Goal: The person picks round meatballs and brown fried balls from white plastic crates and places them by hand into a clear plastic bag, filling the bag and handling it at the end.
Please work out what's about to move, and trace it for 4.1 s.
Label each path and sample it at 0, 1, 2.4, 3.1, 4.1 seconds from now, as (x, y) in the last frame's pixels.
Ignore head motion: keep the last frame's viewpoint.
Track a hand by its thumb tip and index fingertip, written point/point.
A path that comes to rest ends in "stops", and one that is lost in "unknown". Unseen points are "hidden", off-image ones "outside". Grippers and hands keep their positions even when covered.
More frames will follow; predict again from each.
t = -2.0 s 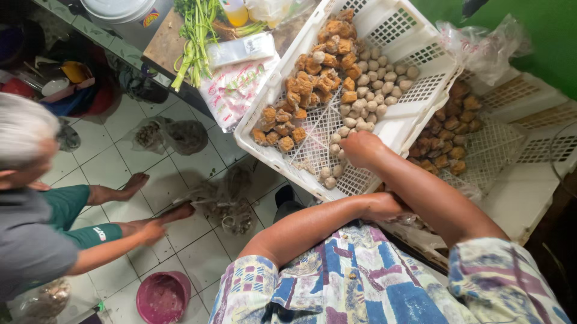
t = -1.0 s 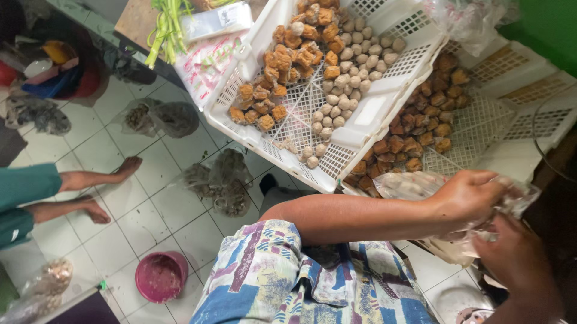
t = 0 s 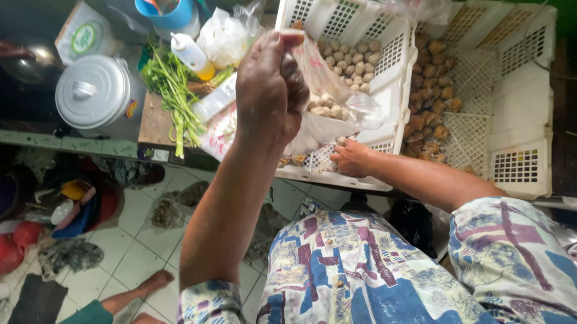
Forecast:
clear plastic bag of meatballs: (326, 108) (351, 141) (342, 144) stops
left hand: (273, 35)/(295, 38) (313, 139)/(325, 132) (283, 143)/(296, 133) (301, 145)/(316, 142) (302, 144)/(317, 134)
right hand: (350, 170)/(350, 170) (343, 166)/(334, 154) (341, 102)/(334, 101) (348, 101)/(350, 103) (359, 105)/(359, 106)

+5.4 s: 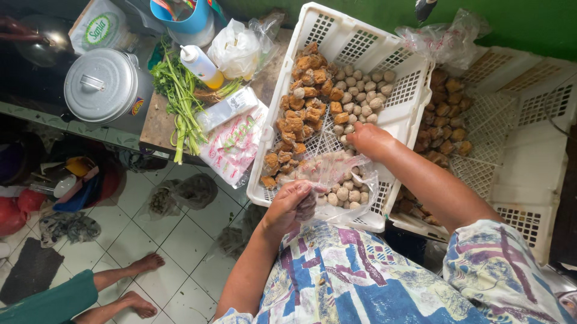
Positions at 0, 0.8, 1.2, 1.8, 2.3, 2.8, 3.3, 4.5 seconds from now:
left hand: (308, 186)/(323, 191) (304, 180)/(322, 180) (296, 172)/(313, 165) (300, 175)/(318, 172) (300, 177)/(317, 172) (306, 186)/(319, 195) (299, 174)/(315, 167) (296, 176)/(314, 168)
right hand: (356, 145)/(354, 143) (374, 112)/(370, 109) (360, 150)/(350, 142) (371, 121)/(364, 118) (356, 126)/(352, 118) (368, 139)/(364, 139) (363, 160)/(359, 148) (346, 136)/(339, 130)

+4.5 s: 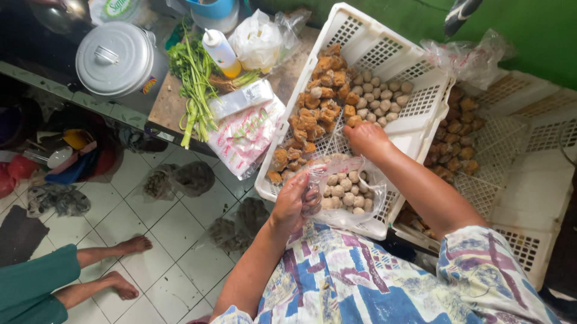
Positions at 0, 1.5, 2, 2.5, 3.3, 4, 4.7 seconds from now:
right hand: (355, 141)/(349, 134) (371, 148)/(366, 140) (375, 126)/(376, 124) (364, 150)/(359, 142) (368, 167)/(359, 158) (366, 144)/(357, 133) (369, 137)/(361, 131)

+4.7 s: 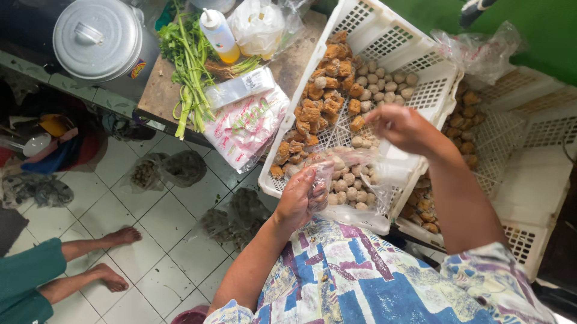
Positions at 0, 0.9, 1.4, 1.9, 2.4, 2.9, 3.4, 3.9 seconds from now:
left hand: (311, 171)/(330, 166) (309, 168)/(330, 162) (315, 176)/(333, 181) (316, 172)/(332, 178) (310, 170)/(326, 168) (311, 170)/(330, 168) (311, 170)/(330, 168) (312, 172)/(327, 180)
right hand: (375, 131)/(366, 124) (370, 155)/(367, 141) (385, 181)/(384, 179) (373, 128)/(373, 129) (375, 159)/(374, 150) (355, 141)/(351, 140) (364, 160)/(355, 151) (364, 143)/(366, 128)

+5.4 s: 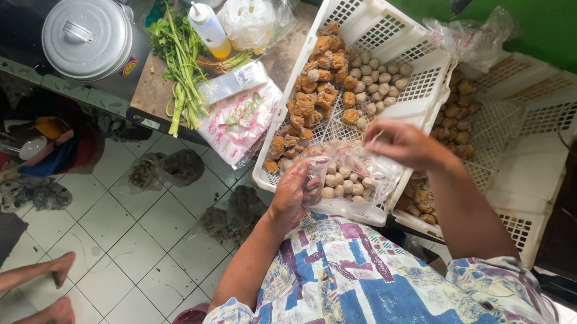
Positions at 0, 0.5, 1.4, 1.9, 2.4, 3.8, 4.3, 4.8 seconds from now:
left hand: (306, 163)/(323, 160) (305, 162)/(324, 158) (306, 166)/(326, 167) (311, 163)/(328, 165) (319, 157)/(336, 161) (305, 160)/(324, 160) (303, 169)/(317, 177) (310, 165)/(323, 175)
right hand: (367, 149)/(365, 146) (365, 128)/(351, 119) (356, 138)/(355, 134) (364, 144)/(356, 139) (372, 127)/(368, 112) (332, 187)/(326, 170) (347, 206)/(346, 200) (379, 118)/(383, 115)

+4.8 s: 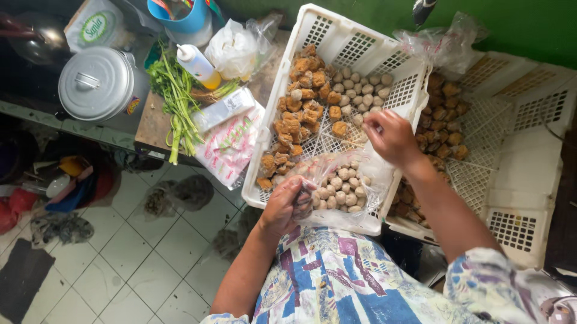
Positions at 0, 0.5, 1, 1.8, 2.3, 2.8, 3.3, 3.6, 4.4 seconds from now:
left hand: (299, 180)/(312, 188) (308, 178)/(318, 186) (306, 178)/(317, 187) (300, 179)/(312, 185) (324, 208)/(328, 197) (297, 205)/(297, 188) (356, 262)/(366, 237) (349, 194)/(345, 174) (365, 154)/(365, 157)
right hand: (365, 128)/(368, 125) (359, 121)/(354, 116) (366, 112)/(370, 97) (366, 134)/(372, 119) (370, 133)/(374, 118) (368, 127)/(360, 117) (365, 192)/(364, 172) (382, 202)/(390, 191) (440, 216)/(452, 209)

